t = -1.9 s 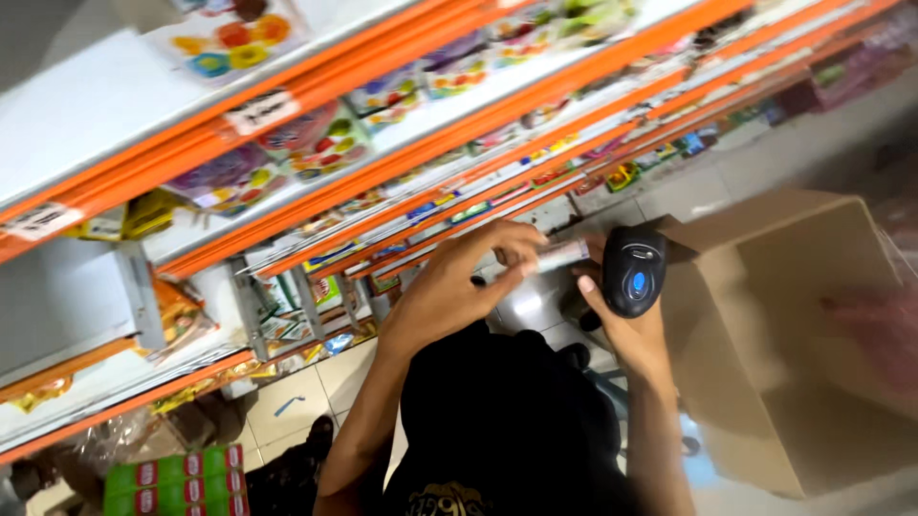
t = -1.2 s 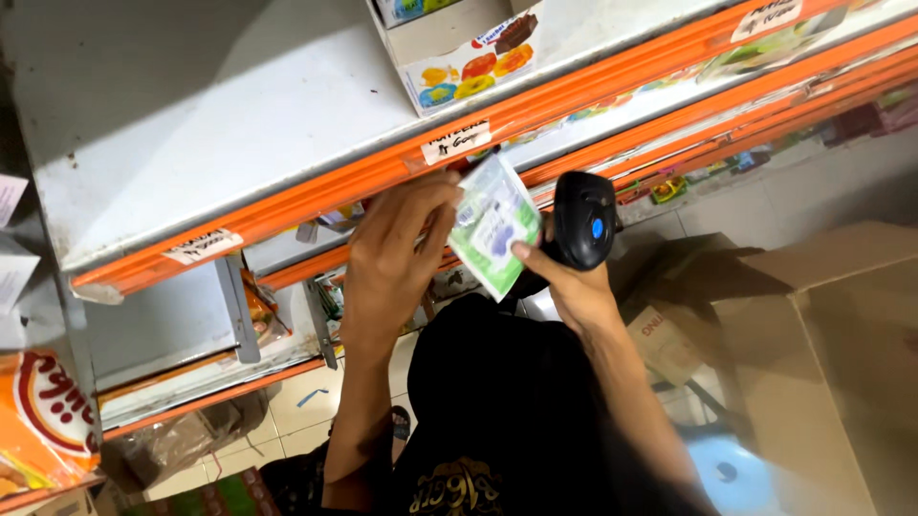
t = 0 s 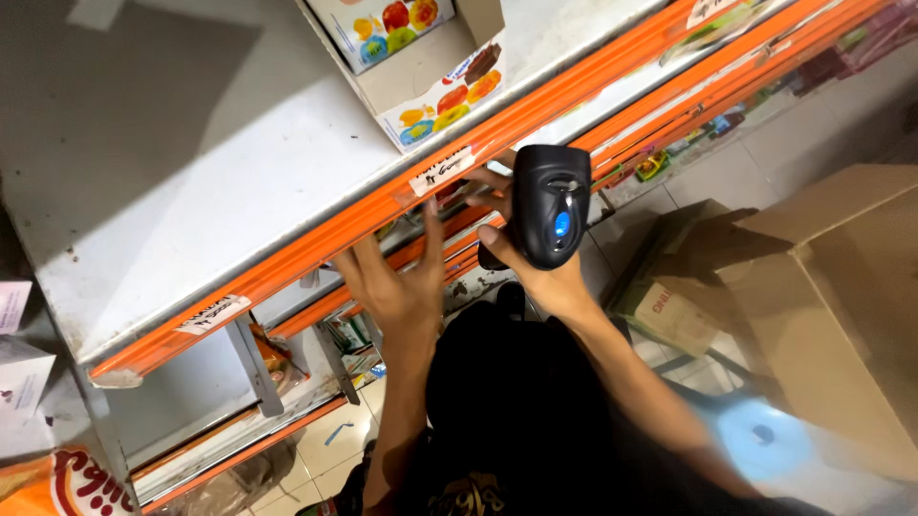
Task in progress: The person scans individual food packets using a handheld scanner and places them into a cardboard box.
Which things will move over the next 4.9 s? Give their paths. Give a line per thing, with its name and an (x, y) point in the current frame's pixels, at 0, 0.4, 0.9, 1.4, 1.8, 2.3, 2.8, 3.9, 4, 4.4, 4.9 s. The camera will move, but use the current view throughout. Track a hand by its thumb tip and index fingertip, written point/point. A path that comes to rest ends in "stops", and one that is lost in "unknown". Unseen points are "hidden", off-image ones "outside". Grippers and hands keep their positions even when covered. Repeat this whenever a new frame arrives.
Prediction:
black handheld barcode scanner: (549, 205) (602, 184) (627, 203) (766, 260) outside outside (898, 342) outside outside outside outside
pink and green Nutrijell packet: hidden hidden hidden (734, 283) (734, 283) (734, 283) (718, 276) (791, 294) (804, 301) (838, 297) outside
left hand: (432, 215)/(386, 196) (490, 197)/(468, 165) (511, 201)/(488, 169) (753, 258)/(752, 238) (896, 276)/(907, 276) (757, 262)/(773, 250) (759, 269)/(765, 239) (889, 273)/outside (908, 274)/outside outside outside
right hand: (482, 233)/(509, 150) (525, 212)/(535, 148) (558, 226)/(572, 196) (733, 265)/(722, 268) outside outside (895, 323)/(881, 329) outside outside outside outside

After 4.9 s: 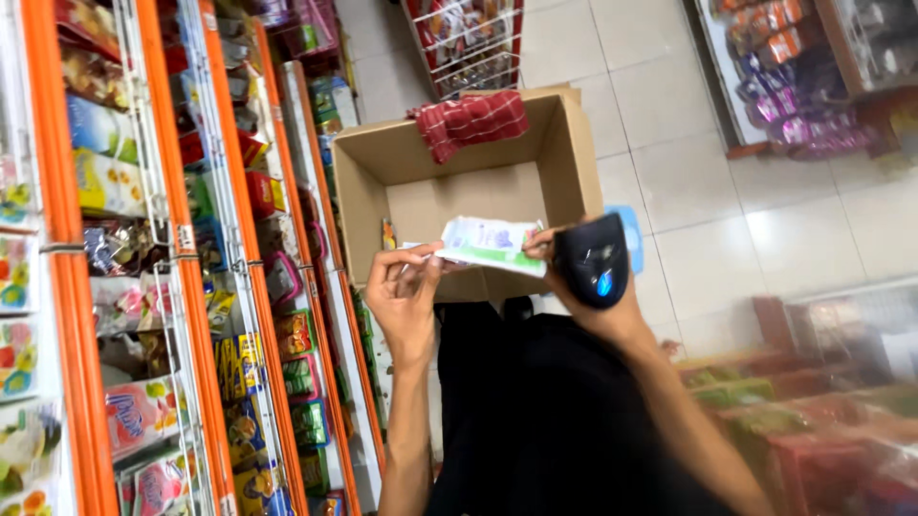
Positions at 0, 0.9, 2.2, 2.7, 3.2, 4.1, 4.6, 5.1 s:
black handheld barcode scanner: (592, 261) (517, 370) (360, 496) outside outside outside outside outside
pink and green Nutrijell packet: (492, 245) (487, 299) outside outside outside outside outside outside
left hand: (444, 259)/(424, 253) (431, 312)/(455, 271) outside outside outside outside outside outside
right hand: (539, 269)/(545, 253) (498, 403)/(507, 381) outside outside outside outside outside outside

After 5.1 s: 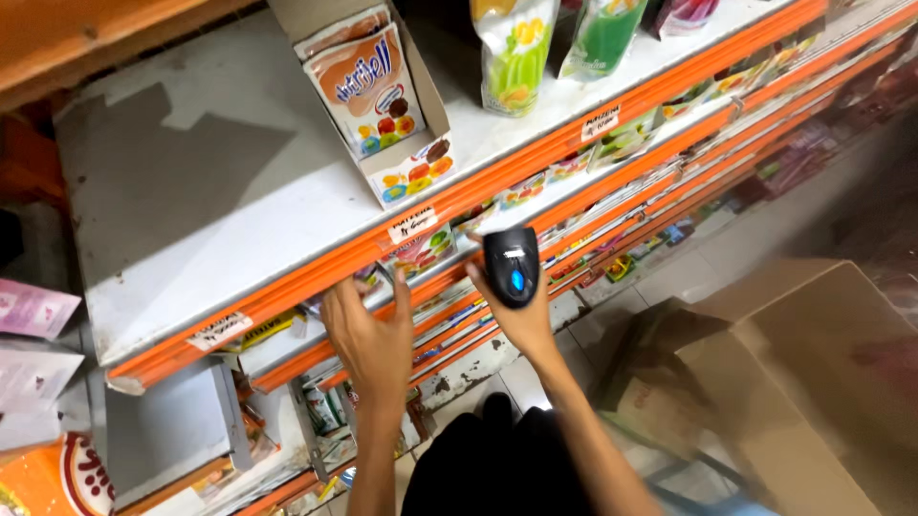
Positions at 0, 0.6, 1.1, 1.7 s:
black handheld barcode scanner: (512, 267) (577, 337) (757, 411) (782, 419)
left hand: (398, 279)/(369, 281) (540, 328)/(540, 311) (726, 368)/(742, 363) (669, 329)/(676, 325)
right hand: (466, 270)/(473, 242) (548, 333)/(549, 346) (732, 395)/(733, 413) (763, 402)/(766, 398)

